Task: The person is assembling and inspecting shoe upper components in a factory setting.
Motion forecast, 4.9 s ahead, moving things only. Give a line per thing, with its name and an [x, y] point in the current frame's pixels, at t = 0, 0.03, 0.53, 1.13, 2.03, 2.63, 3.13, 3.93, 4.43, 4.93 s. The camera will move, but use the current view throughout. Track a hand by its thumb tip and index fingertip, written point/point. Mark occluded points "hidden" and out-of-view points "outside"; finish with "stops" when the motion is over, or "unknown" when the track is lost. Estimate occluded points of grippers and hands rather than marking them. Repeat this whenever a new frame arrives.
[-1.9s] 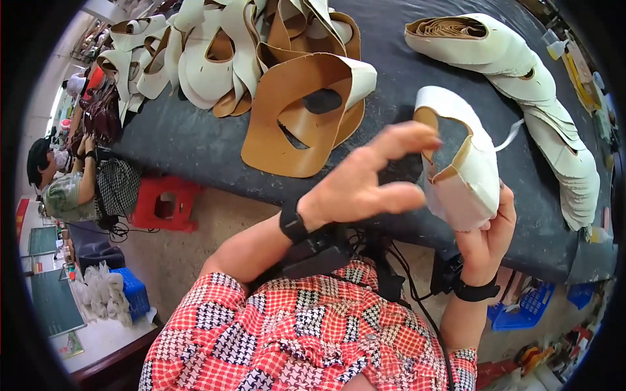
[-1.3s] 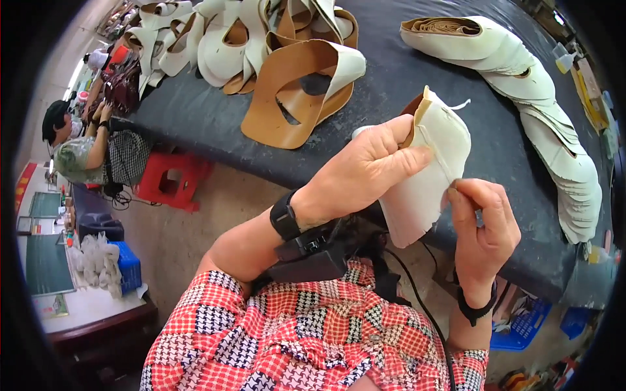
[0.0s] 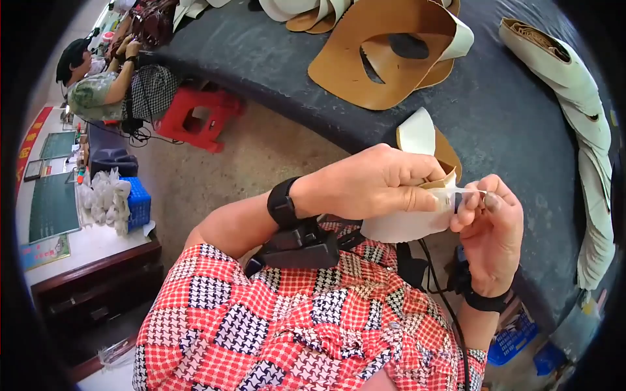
white shoe upper with tan lining: [423, 186] [424, 185] [445, 165] [452, 182] [477, 164] [467, 150] [464, 150] [465, 160] [455, 167] [450, 199]
left hand: [431, 208]/[437, 186] [432, 206]/[437, 187] [441, 240]/[441, 224] [475, 254]/[487, 226] [504, 211]/[524, 178] [491, 206]/[510, 172] [486, 203]/[506, 177] [489, 204]/[502, 186] [482, 211]/[485, 200] [468, 180]/[471, 170]
right hand: [487, 192]/[479, 193] [487, 191]/[479, 193] [475, 229]/[479, 175] [493, 233]/[500, 221] [512, 228]/[525, 220] [497, 231]/[519, 216] [497, 232]/[517, 216] [508, 201]/[506, 201] [499, 204]/[505, 197] [469, 210]/[485, 198]

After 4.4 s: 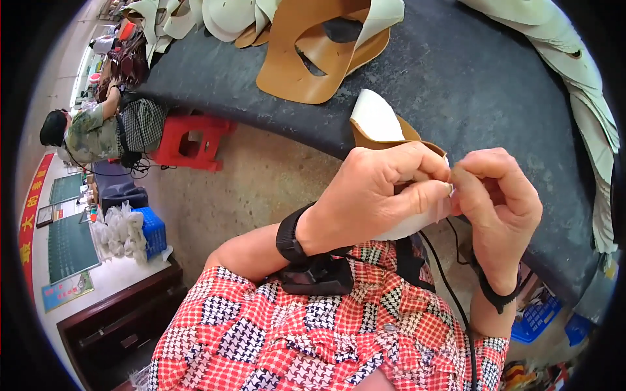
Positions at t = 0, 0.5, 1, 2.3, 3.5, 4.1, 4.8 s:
white shoe upper with tan lining: [391, 142] [391, 179] [379, 186] [373, 124] [372, 150] [396, 139] [378, 116]
left hand: [436, 186]/[441, 173] [408, 153]/[409, 141] [401, 151]/[404, 142] [399, 177]/[406, 155] [413, 161]/[417, 141] [414, 158]/[410, 104] [401, 193]/[410, 132]
right hand: [457, 174]/[462, 164] [425, 187]/[433, 170] [423, 174]/[427, 161] [400, 199]/[406, 166] [402, 201]/[399, 179] [443, 135]/[432, 123] [429, 153]/[429, 140]

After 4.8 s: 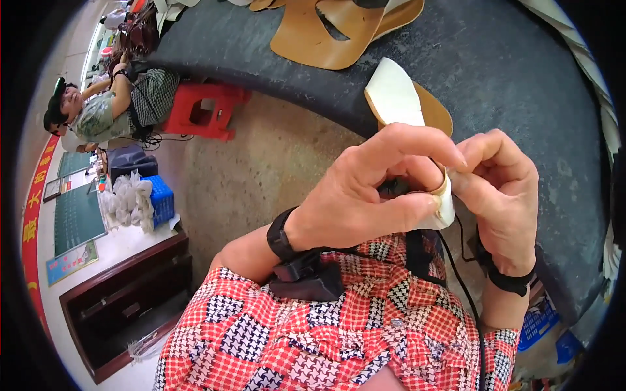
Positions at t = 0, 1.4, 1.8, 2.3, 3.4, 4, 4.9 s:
white shoe upper with tan lining: [411, 122] [431, 184] [446, 182] [424, 186] [467, 167] hidden [566, 81]
left hand: [424, 211]/[447, 151] [452, 160]/[461, 143] [470, 154]/[483, 150] [460, 155]/[471, 141] [448, 251]/[444, 240] outside [558, 83]/[551, 74]
right hand: [460, 172]/[462, 158] [500, 168]/[504, 163] [452, 205]/[465, 201] [443, 201]/[446, 189] [539, 128]/[492, 119] unknown

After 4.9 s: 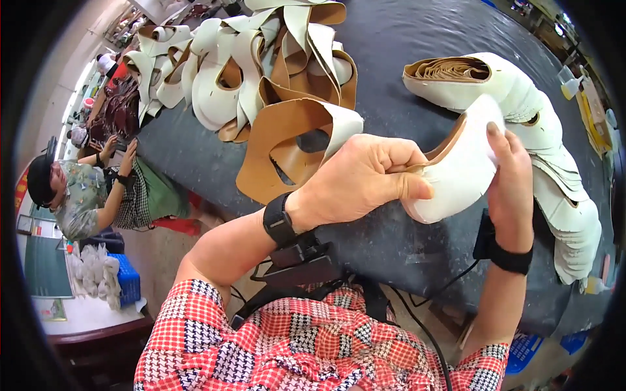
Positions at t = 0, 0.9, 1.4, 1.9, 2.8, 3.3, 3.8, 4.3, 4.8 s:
white shoe upper with tan lining: [458, 166] [430, 174] [418, 167] [439, 192] [475, 87] [463, 87] stops
left hand: [428, 190]/[427, 181] [422, 241]/[417, 227] [411, 232]/[405, 223] [387, 257]/[386, 240] [409, 89]/[410, 87] [334, 87]/[355, 81] outside outside outside
right hand: [487, 129]/[484, 120] [452, 226]/[457, 225] [426, 220]/[429, 219] [476, 195]/[470, 193] [492, 101]/[496, 99] [473, 229]/[477, 231] [474, 227]/[478, 229] [474, 216]/[476, 214] [476, 229]/[480, 227]

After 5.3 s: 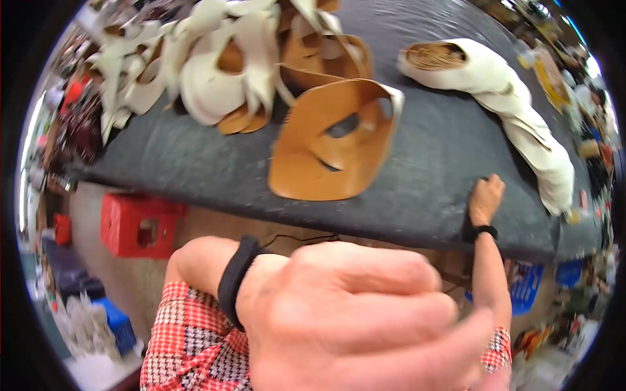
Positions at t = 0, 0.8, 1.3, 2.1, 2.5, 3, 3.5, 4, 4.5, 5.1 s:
white shoe upper with tan lining: [335, 137] [335, 137] [368, 111] [368, 207] [417, 201] [391, 200] [426, 197] [403, 190] [405, 186] [436, 190]
left hand: [452, 322]/[460, 319] [382, 155]/[377, 138] [402, 106]/[403, 76] [333, 235]/[338, 210] [322, 260]/[357, 219] [348, 194]/[367, 195] [338, 196]/[332, 185] [371, 236]/[382, 220] [370, 251]/[377, 237] [369, 265]/[375, 270]
right hand: [484, 184]/[484, 184] [484, 182]/[487, 180] [484, 180]/[487, 179] [395, 254]/[357, 259] [461, 186]/[451, 166] [463, 206]/[427, 196] [437, 217]/[432, 199] [403, 218]/[389, 213] [395, 226]/[385, 226] [456, 208]/[442, 194]

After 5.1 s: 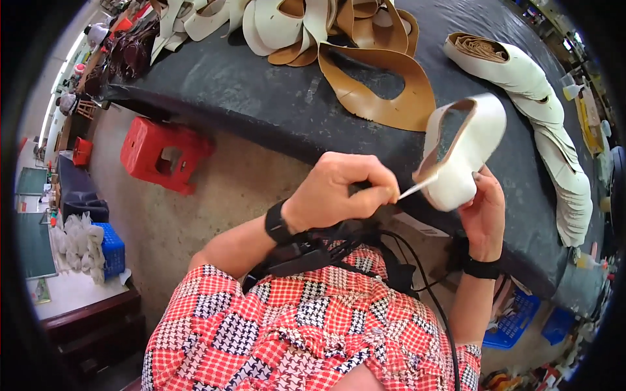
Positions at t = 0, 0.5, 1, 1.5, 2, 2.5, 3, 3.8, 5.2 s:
white shoe upper with tan lining: [460, 152] [453, 147] [452, 151] [458, 157] [464, 153] [464, 152] [466, 152] [496, 167] [408, 140]
left hand: [380, 190]/[385, 195] [420, 162]/[428, 165] [449, 177]/[448, 198] [457, 188]/[450, 209] [473, 170]/[466, 197] [482, 175]/[475, 200] [482, 175]/[471, 200] [545, 121]/[522, 149] [395, 160]/[412, 139]
right hand: [476, 174]/[465, 158] [469, 171]/[458, 152] [445, 222]/[461, 195] [454, 214]/[451, 221] [452, 228]/[442, 232] [465, 249]/[489, 235] [464, 227]/[455, 229] [539, 176]/[518, 154] [451, 186]/[450, 194]

